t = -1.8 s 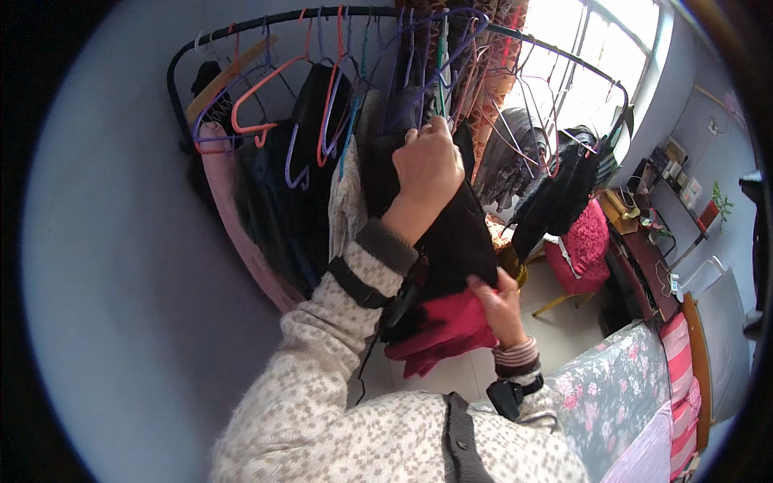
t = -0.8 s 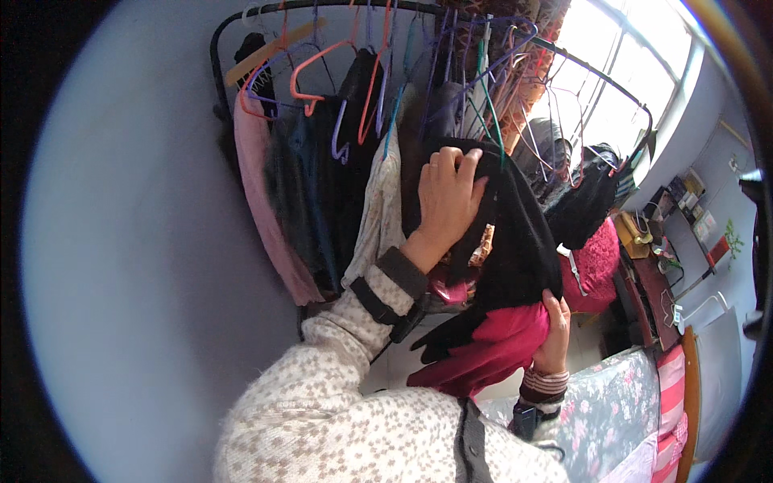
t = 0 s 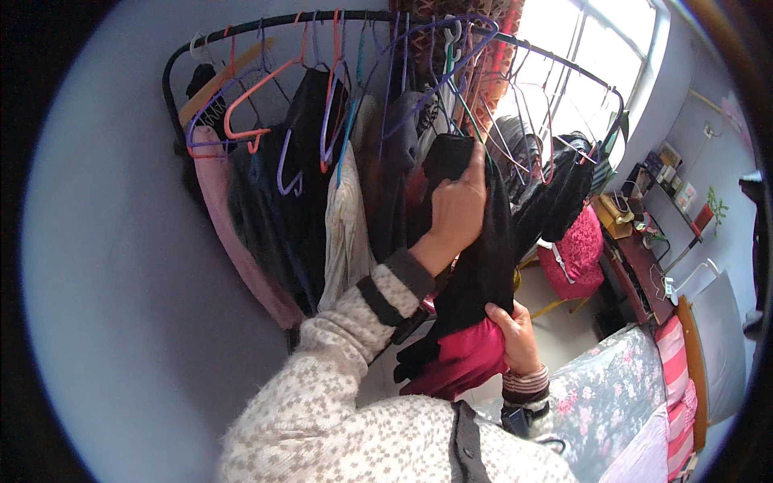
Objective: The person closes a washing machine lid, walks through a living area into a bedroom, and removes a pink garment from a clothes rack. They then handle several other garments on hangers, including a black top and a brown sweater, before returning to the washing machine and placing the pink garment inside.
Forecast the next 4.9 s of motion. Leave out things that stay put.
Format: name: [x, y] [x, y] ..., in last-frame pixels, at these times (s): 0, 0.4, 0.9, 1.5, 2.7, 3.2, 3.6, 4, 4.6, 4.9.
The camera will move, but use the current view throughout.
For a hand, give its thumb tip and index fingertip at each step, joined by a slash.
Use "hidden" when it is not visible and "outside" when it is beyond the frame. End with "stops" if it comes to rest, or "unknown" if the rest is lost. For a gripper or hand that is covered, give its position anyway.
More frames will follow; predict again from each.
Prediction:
bright pink garment: [465, 357] [487, 354] [481, 361] [471, 372] [481, 420] [496, 418] [489, 419] [490, 419] [494, 409] [490, 406]
black garment: [483, 248] [495, 249] [494, 246] [458, 263] [454, 304] [455, 330] [453, 340] [449, 327] [451, 285] [441, 283]
left hand: [479, 191]/[471, 145] [454, 183]/[437, 159] [451, 141]/[461, 126] [450, 251]/[436, 225] [446, 370]/[444, 359] [415, 367]/[413, 340] [422, 377]/[424, 347] [399, 340]/[399, 322] [361, 334]/[371, 326] [376, 345]/[384, 344]
right hand: [490, 306]/[483, 299] [527, 306]/[518, 294] [514, 313]/[503, 300] [488, 325]/[478, 315] [498, 383]/[488, 383] [509, 380]/[501, 377] [498, 380]/[492, 385] [505, 377]/[497, 386] [522, 365]/[517, 366] [507, 371]/[505, 362]

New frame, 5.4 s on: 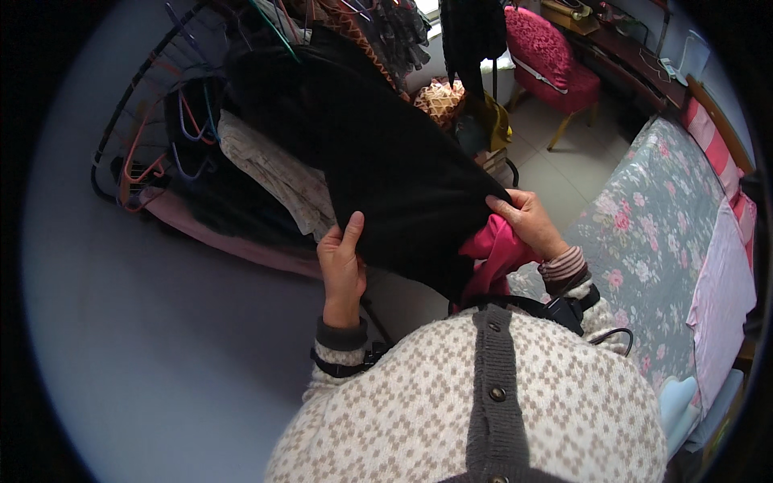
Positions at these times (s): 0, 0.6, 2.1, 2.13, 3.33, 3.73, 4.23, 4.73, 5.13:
bright pink garment: [498, 251] [499, 251] [484, 244] [483, 244] [399, 177] [360, 129] [408, 180] [391, 141] [363, 141]
black garment: [386, 175] [383, 181] [382, 141] [381, 141] [336, 105] [327, 152] [313, 134] [284, 129] [290, 123]
left hand: [357, 213]/[360, 216] [320, 207]/[331, 226] [327, 110]/[312, 107] [326, 111]/[311, 108] [296, 132]/[292, 128] [356, 223]/[336, 219] [304, 107]/[279, 121] [220, 122]/[212, 115] [261, 78]/[246, 83]
right hand: [489, 202]/[485, 210] [496, 198]/[497, 212] [486, 191]/[486, 197] [486, 190]/[485, 196] [397, 119]/[383, 107] [308, 89]/[299, 83] [359, 163]/[360, 153] [342, 94]/[334, 95] [301, 116]/[288, 110]

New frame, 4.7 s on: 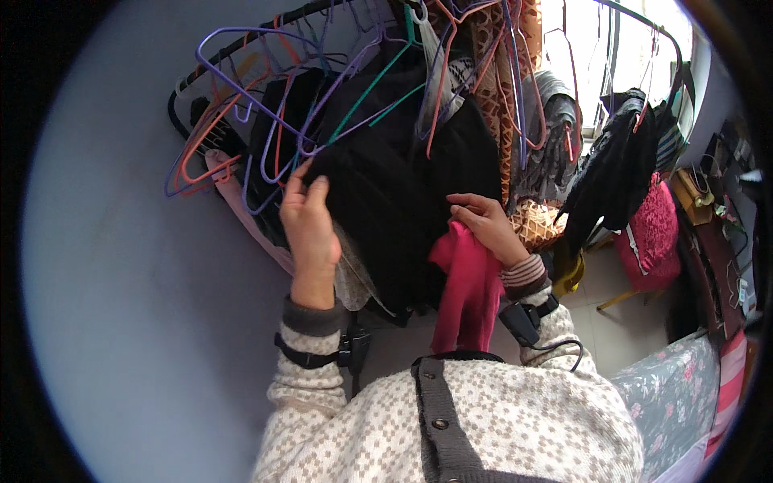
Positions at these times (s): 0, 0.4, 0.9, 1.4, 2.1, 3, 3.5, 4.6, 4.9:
bright pink garment: [466, 284] [440, 287] [445, 308] [462, 315] [484, 318] [465, 318] [469, 271] [474, 287] [481, 286]
black garment: [380, 217] [387, 231] [397, 224] [415, 218] [400, 215] [404, 225] [390, 229] [418, 190] [406, 186]
green hanger: [380, 97] [380, 97] [397, 78] [409, 67] [373, 48] [390, 54] [379, 70] [360, 71] [338, 105]
left hand: [322, 177]/[318, 158] [382, 177]/[367, 156] [383, 153]/[371, 151] [397, 143]/[386, 134] [341, 112]/[341, 131] [373, 109]/[366, 121] [346, 123]/[340, 136] [387, 168]/[382, 141] [458, 205]/[438, 171]
right hand: [454, 208]/[447, 199] [402, 222]/[394, 199] [421, 252]/[422, 218] [444, 262]/[433, 238] [470, 265]/[458, 242] [449, 269]/[439, 248] [439, 185]/[431, 176] [476, 231]/[471, 228] [470, 216]/[489, 200]

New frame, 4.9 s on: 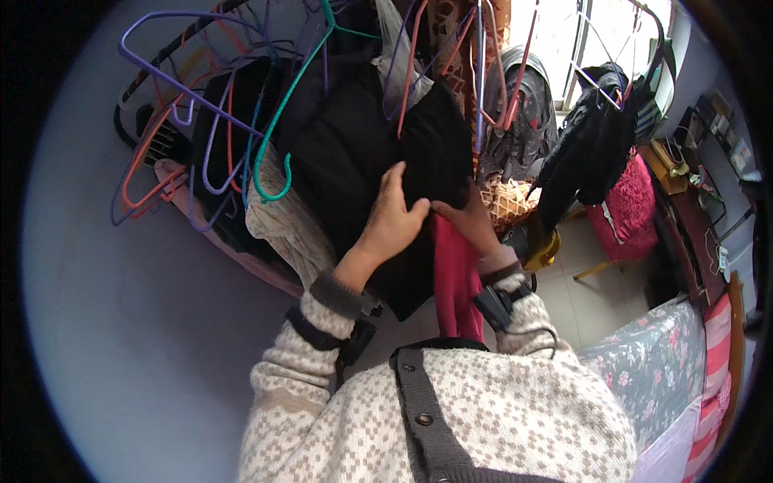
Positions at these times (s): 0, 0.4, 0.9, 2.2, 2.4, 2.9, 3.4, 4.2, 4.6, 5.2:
bright pink garment: [455, 275] [439, 325] [458, 302] [441, 352] [452, 342] [431, 329] [346, 296] [439, 285] [441, 291] [412, 293]
black garment: [368, 181] [384, 208] [365, 225] [416, 216] [283, 181] stops
white floral garment: [287, 223] [287, 223] [287, 223] [287, 223] [287, 223] [315, 218] [246, 227] [238, 229] [242, 226] [301, 217]
left hand: [426, 198]/[401, 163] [379, 200]/[387, 209] [284, 180]/[335, 175] [407, 306]/[415, 265] [335, 250]/[336, 244] [338, 229]/[311, 210] [255, 234]/[256, 224] [247, 230]/[252, 220] [263, 232]/[252, 220] [369, 280]/[352, 246]
right hand: [438, 204]/[457, 185] [423, 306]/[411, 290] [433, 253]/[446, 263] [413, 337]/[407, 319] [423, 330]/[423, 321] [408, 301]/[401, 272] [333, 230]/[340, 192] [442, 210]/[469, 174] [443, 216]/[470, 176] [405, 240]/[437, 190]

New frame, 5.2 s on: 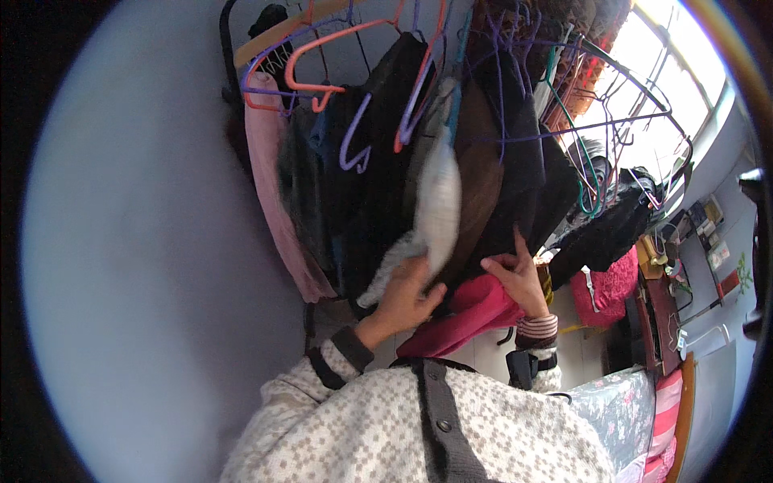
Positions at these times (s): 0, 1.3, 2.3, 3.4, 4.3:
bright pink garment: [471, 312] [454, 311] [459, 312] [482, 311] [471, 313]
brown garment: [478, 175] hidden hidden [380, 200] [388, 226]
white floral garment: [432, 211] [368, 153] stops
left hand: [442, 291]/[432, 255] [371, 207]/[356, 188] [400, 229]/[397, 210] [304, 164]/[325, 163] [332, 172]/[344, 173]
right hand: [485, 263]/[512, 229] [469, 254]/[502, 221] [467, 260]/[495, 228] [496, 250]/[524, 222] [481, 249]/[508, 216]

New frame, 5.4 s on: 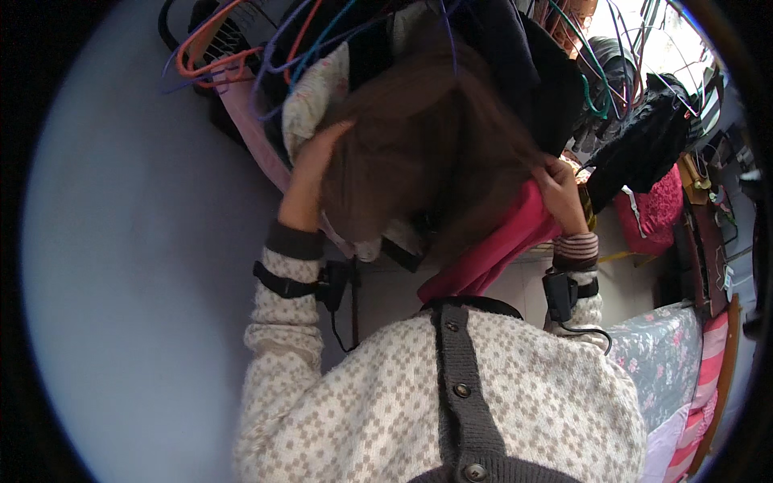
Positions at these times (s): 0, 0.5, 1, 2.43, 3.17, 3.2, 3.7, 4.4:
bright pink garment: [505, 242] [525, 241] [504, 233] [495, 253] [464, 207] [467, 212] [462, 250] [504, 216]
brown garment: [423, 151] [447, 144] [437, 128] [440, 133] [414, 128] [418, 135] [451, 166] [430, 120]
purple hanger: [451, 36] [451, 36] [451, 36] [451, 36] [451, 36] [451, 36] [451, 36] outside
left hand: [349, 121]/[353, 123] [357, 130]/[356, 130] [374, 96]/[400, 92] [400, 158]/[394, 141] [369, 194]/[377, 174] [366, 197]/[375, 176] [493, 105]/[482, 67] [414, 47]/[414, 27]
right hand: [530, 165]/[521, 159] [540, 167]/[534, 169] [490, 203]/[501, 157] [486, 200]/[479, 180] [456, 114]/[467, 74] [458, 114]/[470, 77] [460, 114]/[457, 103] [498, 125]/[512, 109]

